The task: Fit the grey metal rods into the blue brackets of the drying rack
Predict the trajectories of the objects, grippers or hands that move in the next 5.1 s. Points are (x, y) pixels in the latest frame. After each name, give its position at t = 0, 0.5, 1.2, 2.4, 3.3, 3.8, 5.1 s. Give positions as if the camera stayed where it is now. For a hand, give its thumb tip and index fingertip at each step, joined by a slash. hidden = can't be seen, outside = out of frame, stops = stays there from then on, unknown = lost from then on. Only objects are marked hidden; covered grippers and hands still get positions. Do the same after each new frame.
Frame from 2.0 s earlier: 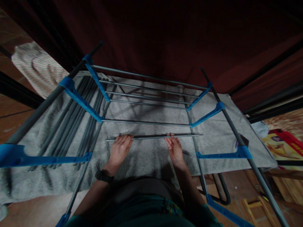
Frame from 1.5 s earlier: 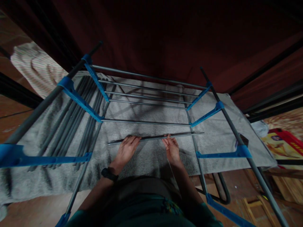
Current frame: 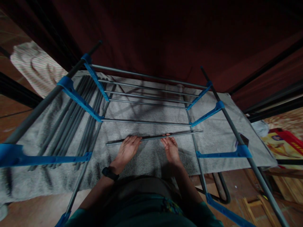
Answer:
grey metal rod: (154, 137) (155, 138) (152, 137) (149, 137) (149, 137) (148, 137) (141, 134)
left hand: (140, 143)/(143, 139) (140, 143)/(142, 141) (136, 143)/(138, 139) (138, 141)/(144, 138) (137, 141)/(144, 137) (137, 142)/(144, 137) (132, 139)/(137, 133)
right hand: (167, 138)/(168, 136) (168, 137)/(169, 139) (171, 137)/(171, 138) (171, 136)/(170, 136) (176, 136)/(176, 136) (176, 135)/(175, 137) (178, 137)/(178, 136)

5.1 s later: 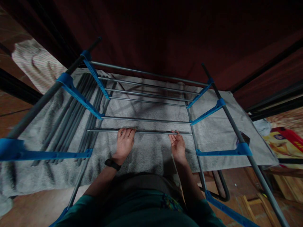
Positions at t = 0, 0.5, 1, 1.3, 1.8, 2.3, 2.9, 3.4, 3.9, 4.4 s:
right hand: (178, 135)/(178, 134) (183, 134)/(183, 134) (185, 134)/(189, 133) (186, 134)/(188, 135) (186, 134)/(185, 135) (186, 134)/(185, 135) stops

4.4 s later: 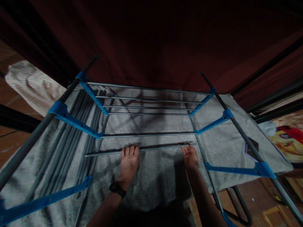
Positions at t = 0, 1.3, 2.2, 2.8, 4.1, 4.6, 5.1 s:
grey metal rod: (142, 149) (145, 148) (144, 149) (143, 149) (151, 143) (151, 148) (154, 149)
right hand: (190, 146)/(191, 148) (190, 146)/(191, 148) (190, 144)/(190, 146) (190, 144)/(190, 148) (195, 143)/(198, 145) (195, 144)/(198, 146) (185, 144)/(188, 146)

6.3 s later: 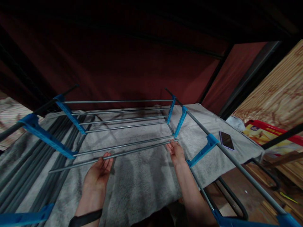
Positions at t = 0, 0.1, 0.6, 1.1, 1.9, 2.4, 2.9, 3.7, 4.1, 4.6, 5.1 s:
grey metal rod: (125, 153) (125, 152) (131, 153) (138, 152) (139, 150) (131, 151) (132, 150) (126, 150) (130, 147) (108, 137) (82, 93)
left hand: (103, 160)/(102, 157) (102, 158)/(102, 156) (114, 157)/(113, 156) (112, 154)/(112, 155) (94, 162)/(81, 160) (80, 163)/(69, 166) (82, 164)/(80, 162) (112, 152)/(109, 153) (125, 147)/(123, 146) (126, 143)/(127, 139) (115, 144)/(117, 137)
right hand: (170, 140)/(173, 141) (170, 140)/(173, 141) (167, 144)/(169, 144) (157, 148)/(160, 147) (163, 145)/(164, 143) (168, 140)/(169, 139) (177, 138)/(180, 137) (176, 141)/(180, 139) (179, 145)/(184, 144) (164, 150)/(167, 149) (141, 161)/(143, 156)

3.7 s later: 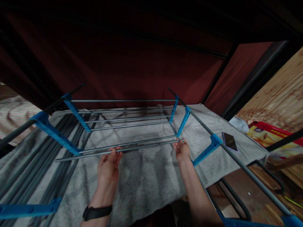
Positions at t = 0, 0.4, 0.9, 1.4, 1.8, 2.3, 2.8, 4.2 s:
grey metal rod: (130, 149) (134, 146) (112, 136) (90, 92) (137, 132) (127, 150) stops
left hand: (116, 150)/(114, 151) (129, 145)/(127, 145) (131, 142)/(132, 138) (121, 142)/(122, 135) (118, 152)/(120, 148) (109, 161)/(117, 154) (108, 158)/(114, 155) (116, 155)/(118, 154)
right hand: (179, 141)/(183, 139) (182, 145)/(186, 145) (166, 150)/(169, 149) (145, 160)/(146, 155) (153, 151)/(153, 147) (164, 141)/(166, 138) (172, 138)/(174, 138) (170, 138)/(173, 138)

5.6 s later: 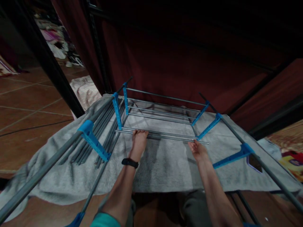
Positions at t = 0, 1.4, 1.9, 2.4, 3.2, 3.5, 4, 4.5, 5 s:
grey metal rod: (161, 137) (162, 131) (156, 132) (157, 132) (159, 133) (160, 132) (158, 132) (161, 132) (164, 132)
left hand: (145, 136)/(148, 136) (128, 130)/(123, 127) unknown
right hand: (193, 141)/(195, 142) (193, 132)/(195, 135) (193, 135)/(195, 135) (191, 133)/(194, 136) (189, 136)/(191, 136) (188, 136)/(191, 137) (187, 137)/(190, 136) (188, 138)/(191, 136) (191, 137)/(192, 136)

